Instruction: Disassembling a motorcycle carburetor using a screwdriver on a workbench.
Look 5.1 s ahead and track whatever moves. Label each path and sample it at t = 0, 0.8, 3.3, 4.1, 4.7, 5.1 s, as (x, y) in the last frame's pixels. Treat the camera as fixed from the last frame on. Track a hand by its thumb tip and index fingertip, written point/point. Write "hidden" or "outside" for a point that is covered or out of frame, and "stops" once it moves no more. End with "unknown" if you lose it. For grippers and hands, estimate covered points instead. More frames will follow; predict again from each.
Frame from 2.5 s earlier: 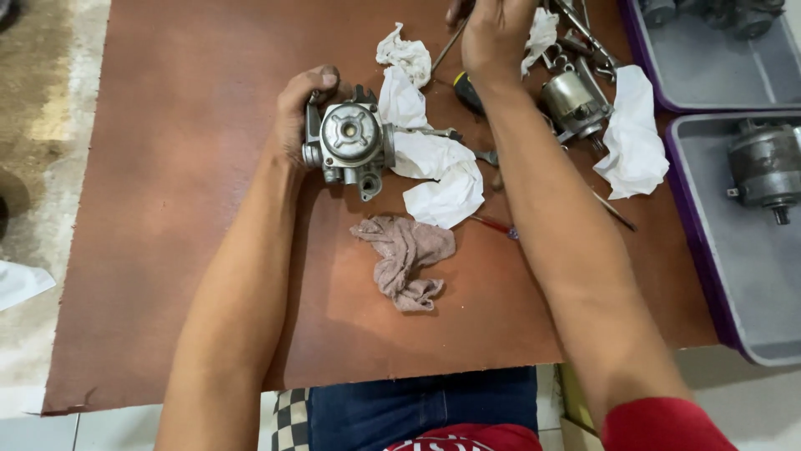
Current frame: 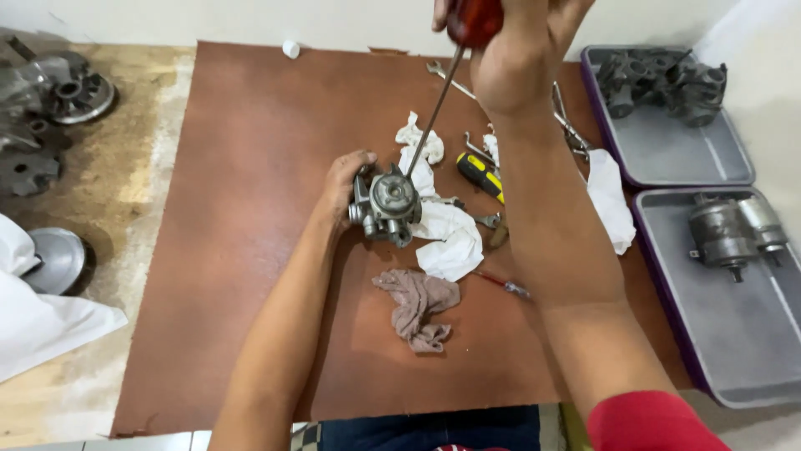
long screwdriver with red and black handle: (457, 60) outside (510, 21) (453, 54) (442, 72) (458, 69)
right hand: outside outside outside outside outside outside/(475, 39)

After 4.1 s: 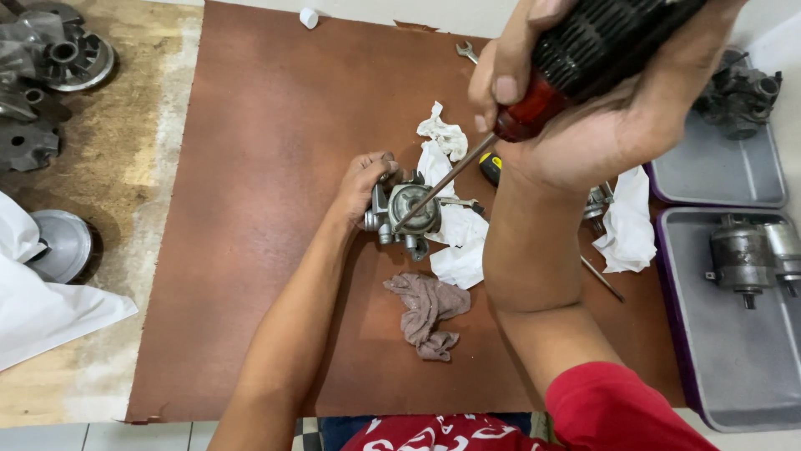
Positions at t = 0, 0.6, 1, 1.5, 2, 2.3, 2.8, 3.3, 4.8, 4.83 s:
long screwdriver with red and black handle: (501, 132) (495, 184) (513, 163) (512, 142) (477, 143) (455, 137) (455, 128) (454, 128) (464, 124) (462, 125)
right hand: (740, 30)/outside (797, 157)/(529, 95) outside/(534, 128) (628, 79)/(556, 13) (634, 55)/(473, 54) (471, 155)/(447, 47) (462, 136)/(440, 117) (440, 149)/(429, 110) (456, 141)/(428, 131) (458, 137)/(421, 133)

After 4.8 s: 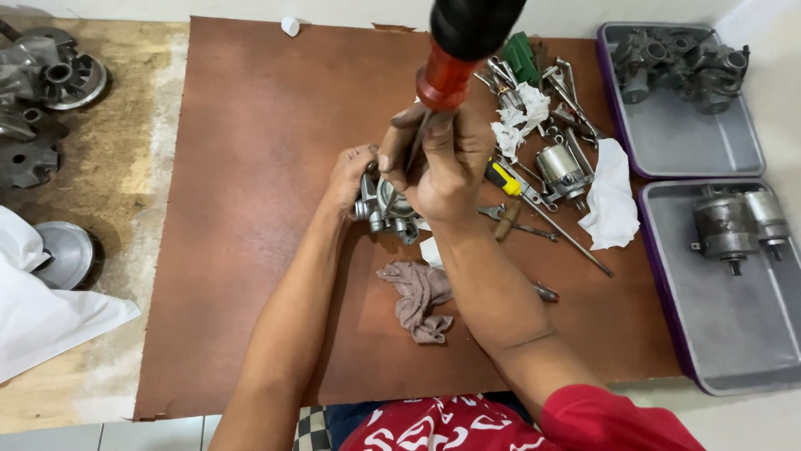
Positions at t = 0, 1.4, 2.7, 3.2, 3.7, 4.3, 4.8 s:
long screwdriver with red and black handle: (432, 109) (512, 75) (436, 135) (442, 130) (442, 130) (440, 138) (487, 67)
right hand: (431, 123)/(397, 121) (507, 90)/(471, 87) (444, 158)/(441, 146) (422, 176)/(417, 165) (415, 174)/(411, 166) (450, 167)/(464, 167) (479, 117)/(475, 114)

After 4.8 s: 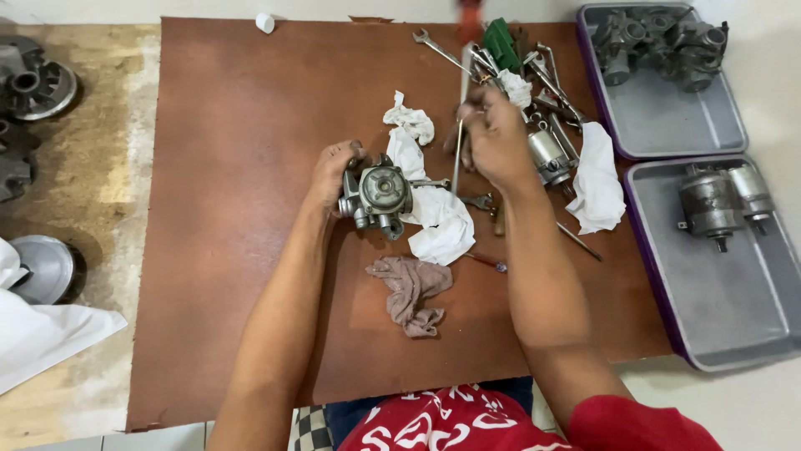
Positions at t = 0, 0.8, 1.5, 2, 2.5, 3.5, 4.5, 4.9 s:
long screwdriver with red and black handle: (467, 60) (511, 39) (499, 41) (451, 62) (455, 47) (469, 38) (536, 44) (471, 80)
right hand: (461, 111)/(457, 109) (460, 92)/(458, 90) (454, 94)/(453, 89) (422, 107)/(407, 102) (421, 111)/(437, 95) (443, 97)/(427, 96) (468, 110)/(446, 106) (426, 140)/(408, 143)

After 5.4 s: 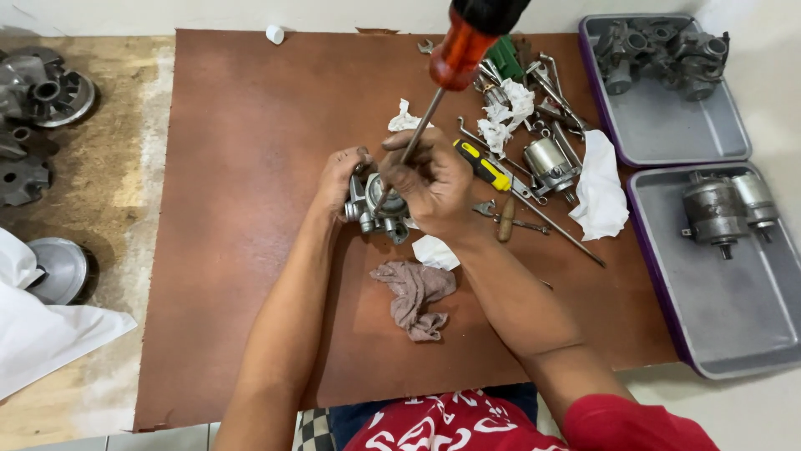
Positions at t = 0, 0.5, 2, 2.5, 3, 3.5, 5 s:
long screwdriver with red and black handle: (438, 98) (422, 108) (426, 94) (406, 105) (415, 110) (409, 108) (419, 91)
left hand: (366, 156)/(362, 166) (370, 157)/(367, 167) (365, 153)/(360, 165) (365, 153)/(363, 165) (362, 146)/(362, 163) (376, 176)/(351, 166) (379, 170)/(351, 165)
right hand: (392, 158)/(387, 144) (390, 157)/(380, 148) (385, 153)/(380, 129) (393, 154)/(375, 149) (379, 162)/(370, 142) (388, 158)/(373, 125) (393, 148)/(378, 129)

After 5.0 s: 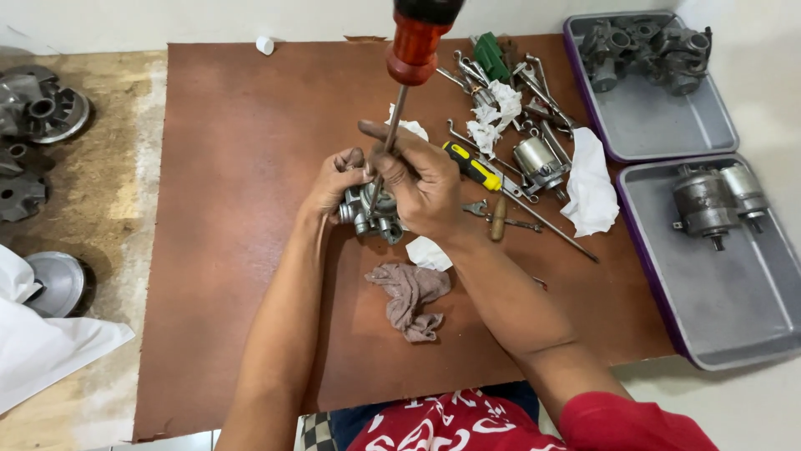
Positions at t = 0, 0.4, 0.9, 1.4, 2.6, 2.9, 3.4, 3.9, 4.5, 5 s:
long screwdriver with red and black handle: (402, 95) (405, 106) (414, 83) (412, 96) (446, 74) (484, 54) (380, 173) (342, 211) stops
right hand: (379, 152)/(363, 133) (376, 158)/(370, 139) (386, 151)/(381, 125) (383, 149)/(379, 122) (410, 135)/(388, 116) (432, 126)/(403, 110) (391, 204)/(389, 190) (380, 207)/(382, 208) (387, 211)/(379, 208) (392, 209)/(378, 201)

